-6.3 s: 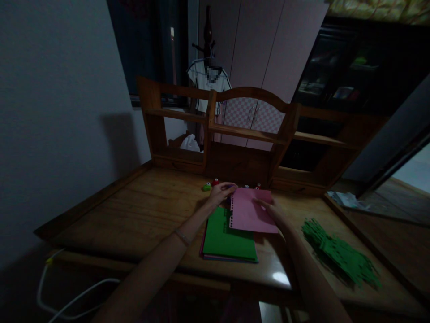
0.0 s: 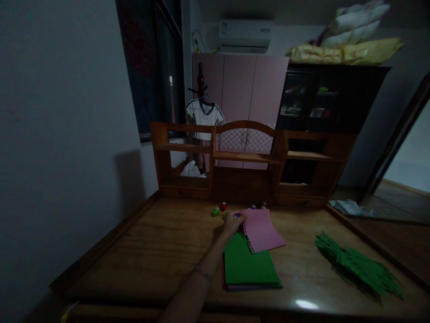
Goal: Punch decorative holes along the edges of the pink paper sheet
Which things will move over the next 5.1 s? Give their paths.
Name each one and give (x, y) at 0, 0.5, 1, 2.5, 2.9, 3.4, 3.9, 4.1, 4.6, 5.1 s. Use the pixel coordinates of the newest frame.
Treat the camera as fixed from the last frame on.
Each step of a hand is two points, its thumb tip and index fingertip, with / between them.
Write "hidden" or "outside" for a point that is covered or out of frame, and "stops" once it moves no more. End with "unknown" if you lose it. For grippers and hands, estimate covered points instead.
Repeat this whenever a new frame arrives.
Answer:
pink paper sheet: (261, 230) (262, 229) (262, 230) (264, 222) (254, 197) (256, 200) (267, 198) (273, 195) (276, 195) (272, 197)
left hand: (249, 215)/(246, 217) (249, 215)/(247, 218) (247, 215)/(246, 216) (247, 212)/(246, 214) (244, 209)/(242, 215) (252, 215)/(250, 221) (242, 206)/(245, 218) (234, 202)/(243, 210) (247, 210)/(243, 204) (252, 216)/(248, 207)

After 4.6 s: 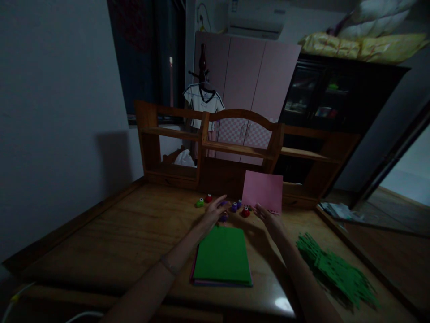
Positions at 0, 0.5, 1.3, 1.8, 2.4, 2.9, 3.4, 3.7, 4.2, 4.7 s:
pink paper sheet: (263, 192) (258, 193) (254, 195) (248, 198) stops
purple craft punch: (222, 205) (227, 206) (231, 210) (232, 211) (232, 213) (233, 214) stops
left hand: (230, 204)/(228, 198) (234, 211)/(232, 202) (237, 218)/(235, 208) (236, 212)/(233, 211) (236, 212)/(235, 213) (237, 213)/(236, 215) stops
right hand: (260, 207)/(258, 205) (256, 207)/(252, 207) (254, 209)/(249, 209) (248, 215)/(247, 216) stops

